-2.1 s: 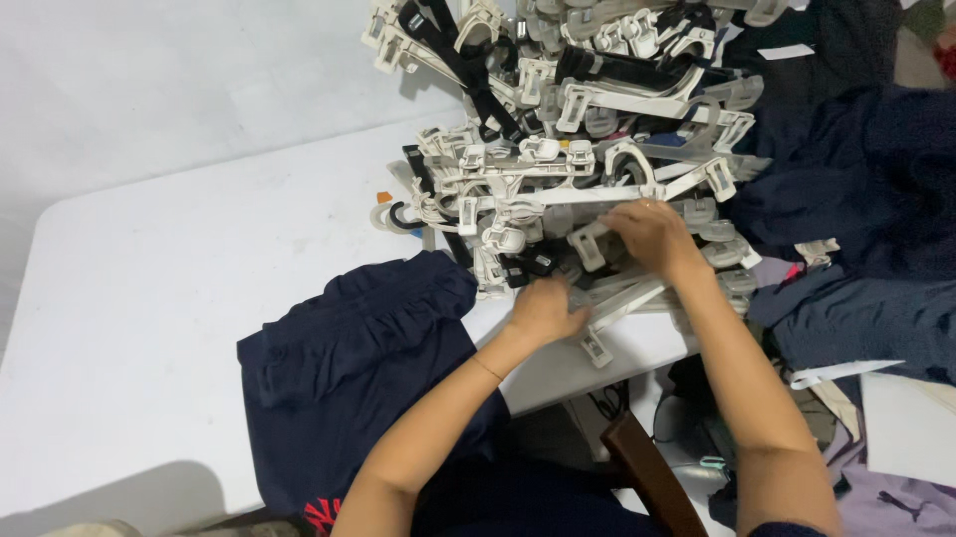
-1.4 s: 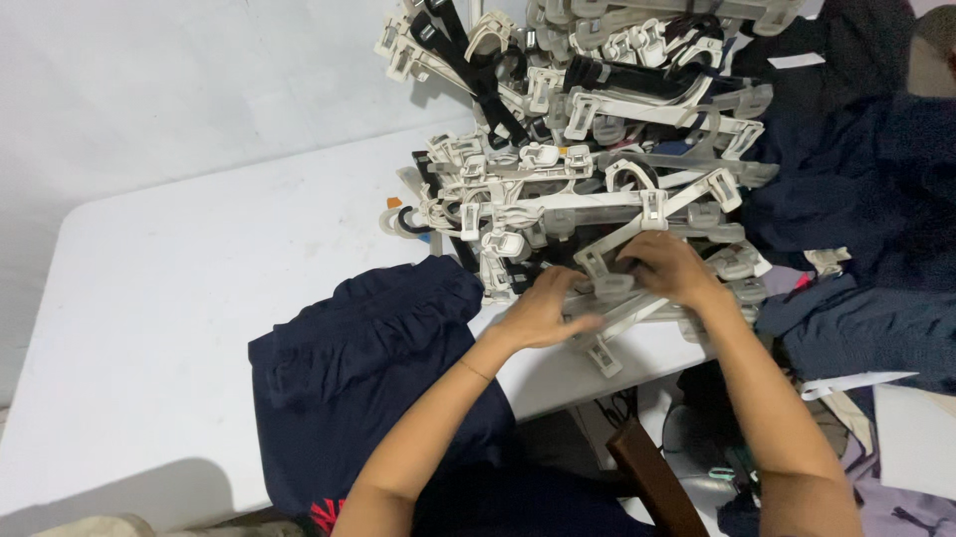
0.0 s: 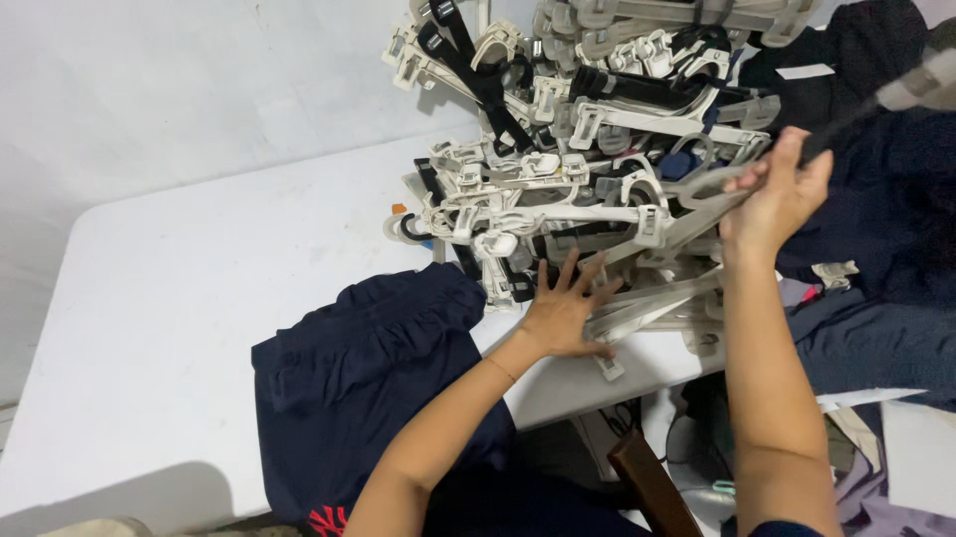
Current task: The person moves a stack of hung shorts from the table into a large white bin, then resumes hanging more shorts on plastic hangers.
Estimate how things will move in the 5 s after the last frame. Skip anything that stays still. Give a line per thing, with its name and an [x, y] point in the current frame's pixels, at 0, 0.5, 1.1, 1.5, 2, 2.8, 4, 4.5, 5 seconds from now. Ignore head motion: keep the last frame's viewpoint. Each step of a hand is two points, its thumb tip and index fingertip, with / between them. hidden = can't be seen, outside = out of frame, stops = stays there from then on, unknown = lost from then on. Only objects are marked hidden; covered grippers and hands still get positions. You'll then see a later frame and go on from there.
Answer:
translucent clip hanger with black band: [777, 167] [712, 204] [606, 211] [424, 274] [354, 264] [317, 239] [326, 271] [342, 298] [327, 288]
left hand: [618, 359]/[620, 282] [644, 299]/[651, 291] [550, 191]/[560, 179] [304, 239]/[304, 224] [254, 291]/[261, 282] [257, 300]/[263, 293] [222, 309]/[245, 290] [304, 341]/[288, 312] [365, 280]/[322, 244]
right hand: [790, 142]/[789, 149] [741, 170]/[738, 161] [612, 181]/[603, 174] [406, 239]/[391, 263] [266, 302]/[255, 271] [358, 179]/[368, 186] [230, 340]/[221, 304] [406, 273]/[411, 268] [416, 279]/[413, 269]

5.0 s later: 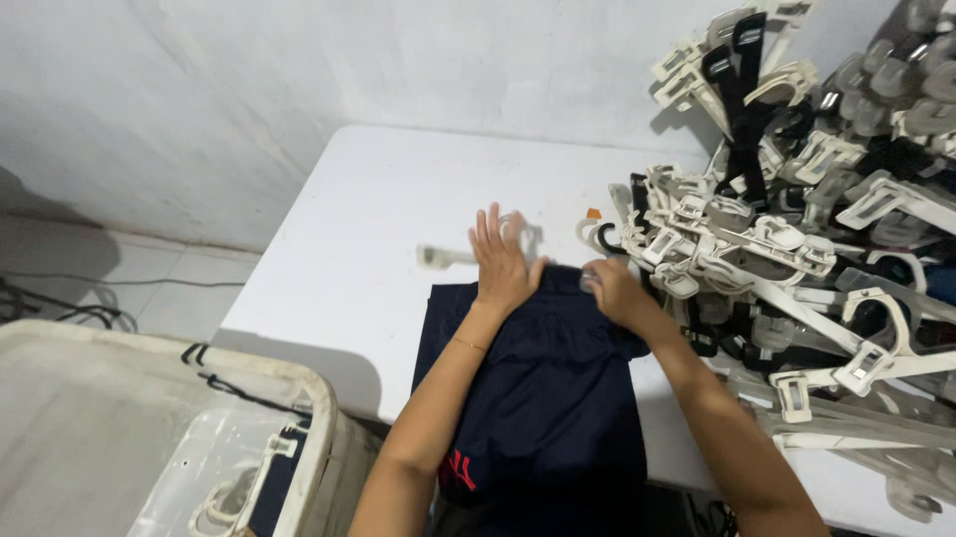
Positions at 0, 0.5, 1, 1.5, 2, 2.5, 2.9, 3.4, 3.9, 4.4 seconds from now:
translucent clip hanger with black band: [511, 264] [503, 271] [500, 278] [503, 275] [512, 269] [519, 259] [529, 226] [461, 248] [493, 252] [492, 255]
left hand: [550, 270]/[532, 225] [576, 301]/[576, 283] [576, 302]/[572, 281] [581, 278]/[572, 274] [585, 276]/[585, 271] [604, 281]/[603, 234] [553, 265]/[532, 202] [410, 254]/[412, 220] [560, 261]/[555, 256] [556, 262]/[553, 258]
right hand: [589, 287]/[589, 277] [587, 294]/[587, 277] [589, 277]/[590, 269] [600, 307]/[610, 268] [619, 303]/[631, 287] [611, 294]/[624, 289] [582, 297]/[596, 265] [560, 268]/[557, 251] [582, 277]/[586, 264] [577, 276]/[586, 265]

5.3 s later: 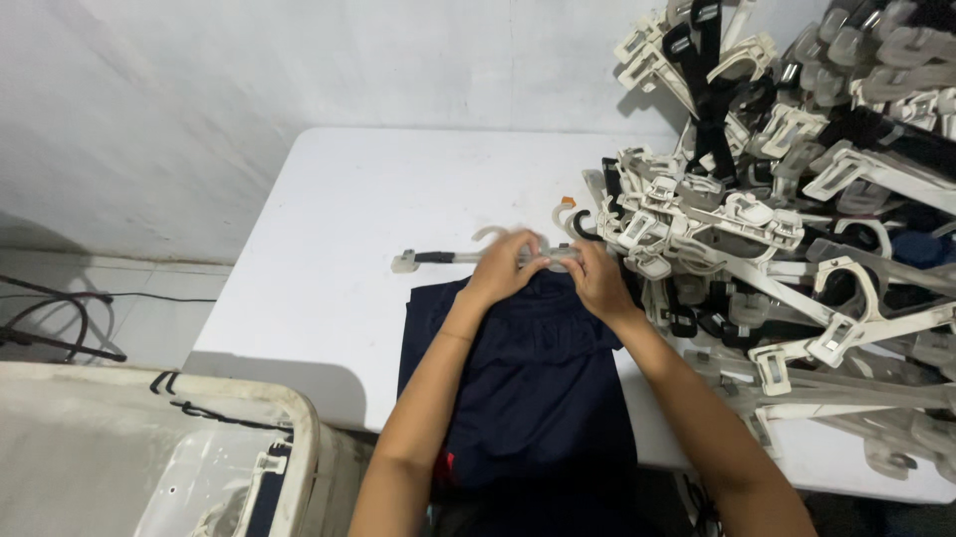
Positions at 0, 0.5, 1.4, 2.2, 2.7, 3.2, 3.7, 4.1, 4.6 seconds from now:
translucent clip hanger with black band: [481, 258] [479, 267] [496, 266] [506, 273] [511, 277] stops
left hand: [552, 269]/[535, 259] [545, 270]/[549, 266] [569, 267]/[575, 263] [569, 275]/[582, 279] [581, 289]/[592, 293] [593, 302]/[581, 298] [583, 283]/[567, 286] [582, 283]/[568, 288] [590, 289]/[585, 279]
right hand: [563, 266]/[573, 252] [574, 270]/[587, 262] [581, 280]/[597, 278] [604, 264]/[611, 270] [604, 273]/[619, 283] [607, 276]/[617, 268] [616, 283]/[617, 281] [599, 285]/[617, 285] [596, 293]/[617, 281]

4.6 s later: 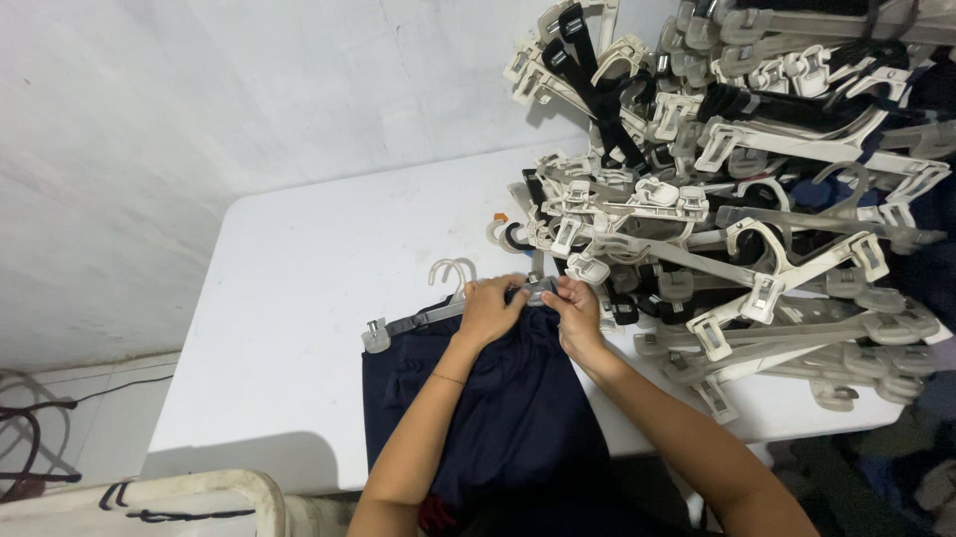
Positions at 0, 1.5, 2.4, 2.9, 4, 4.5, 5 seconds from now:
translucent clip hanger with black band: [456, 309] [456, 308] [480, 271] [478, 292] [465, 288] [480, 289] [478, 297]
left hand: [528, 298]/[523, 289] [520, 303]/[513, 281] [427, 370]/[418, 350] [413, 315]/[392, 285] [400, 313]/[383, 286] [407, 318]/[395, 285] [398, 305]/[387, 291]
right hand: [540, 299]/[558, 283] [540, 291]/[538, 288] [569, 285]/[564, 283] [567, 301]/[565, 301] [396, 289]/[390, 263] [402, 281]/[398, 255] [395, 288]/[389, 264]

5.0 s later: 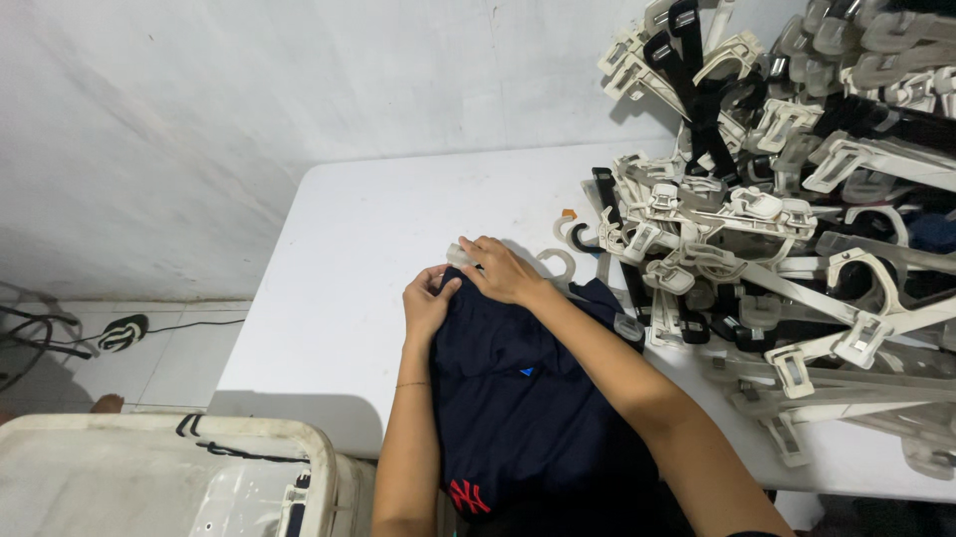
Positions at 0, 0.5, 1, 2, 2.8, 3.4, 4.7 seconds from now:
translucent clip hanger with black band: [545, 292] [547, 293] [545, 294] [546, 298] [545, 298] [483, 250] [514, 82]
navy shorts with red logo: [538, 400] [536, 401] [534, 400] [534, 404] [535, 406] [524, 381] [520, 288]
left hand: [462, 289]/[453, 274] [448, 282]/[441, 272] [441, 271]/[428, 276] [442, 272]/[451, 268] [450, 272]/[450, 269] [376, 255]/[375, 245] [457, 366]/[398, 325]
right hand: [464, 272]/[460, 248] [459, 286]/[453, 257] [466, 275]/[454, 249] [457, 298]/[453, 261] [455, 294]/[456, 270] [564, 291]/[577, 262] [596, 114]/[617, 93]

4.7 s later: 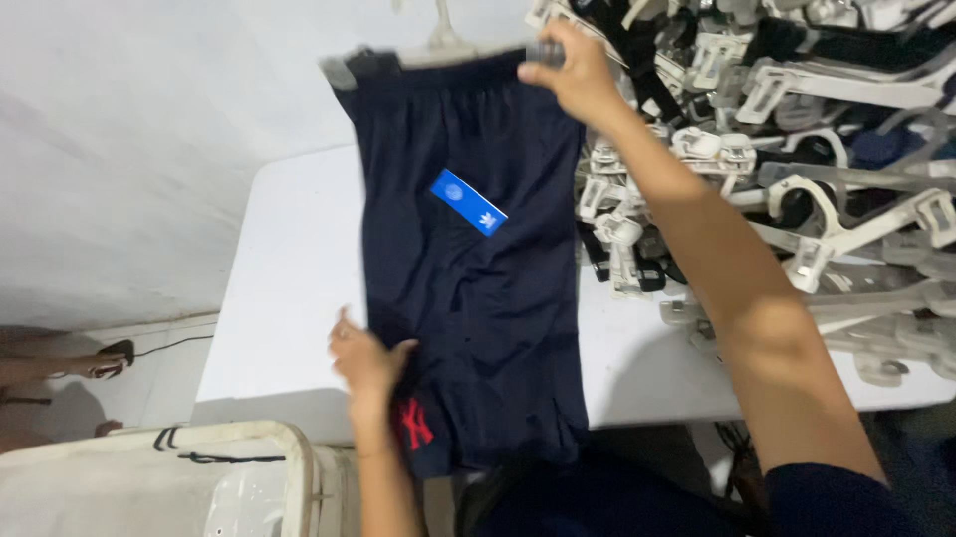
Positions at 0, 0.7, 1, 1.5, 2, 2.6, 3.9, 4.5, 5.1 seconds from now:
translucent clip hanger with black band: [444, 57] [379, 126] [296, 139] [320, 180] [317, 177] [330, 172] [330, 172] hidden hidden
navy shorts with red logo: [471, 268] [455, 300] [404, 310] [341, 326] [301, 305] [304, 307] [358, 221] hidden hidden
left hand: [424, 353]/[360, 322] [402, 358]/[381, 355] [373, 391]/[357, 388] [238, 372]/[233, 359] [236, 383]/[210, 407] [231, 396]/[212, 420] [409, 287]/[415, 268] outside outside
right hand: [517, 80]/[534, 56] [437, 139]/[451, 123] [373, 141]/[384, 124] [343, 179]/[356, 166] [337, 205]/[351, 177] [369, 436]/[353, 417] unknown

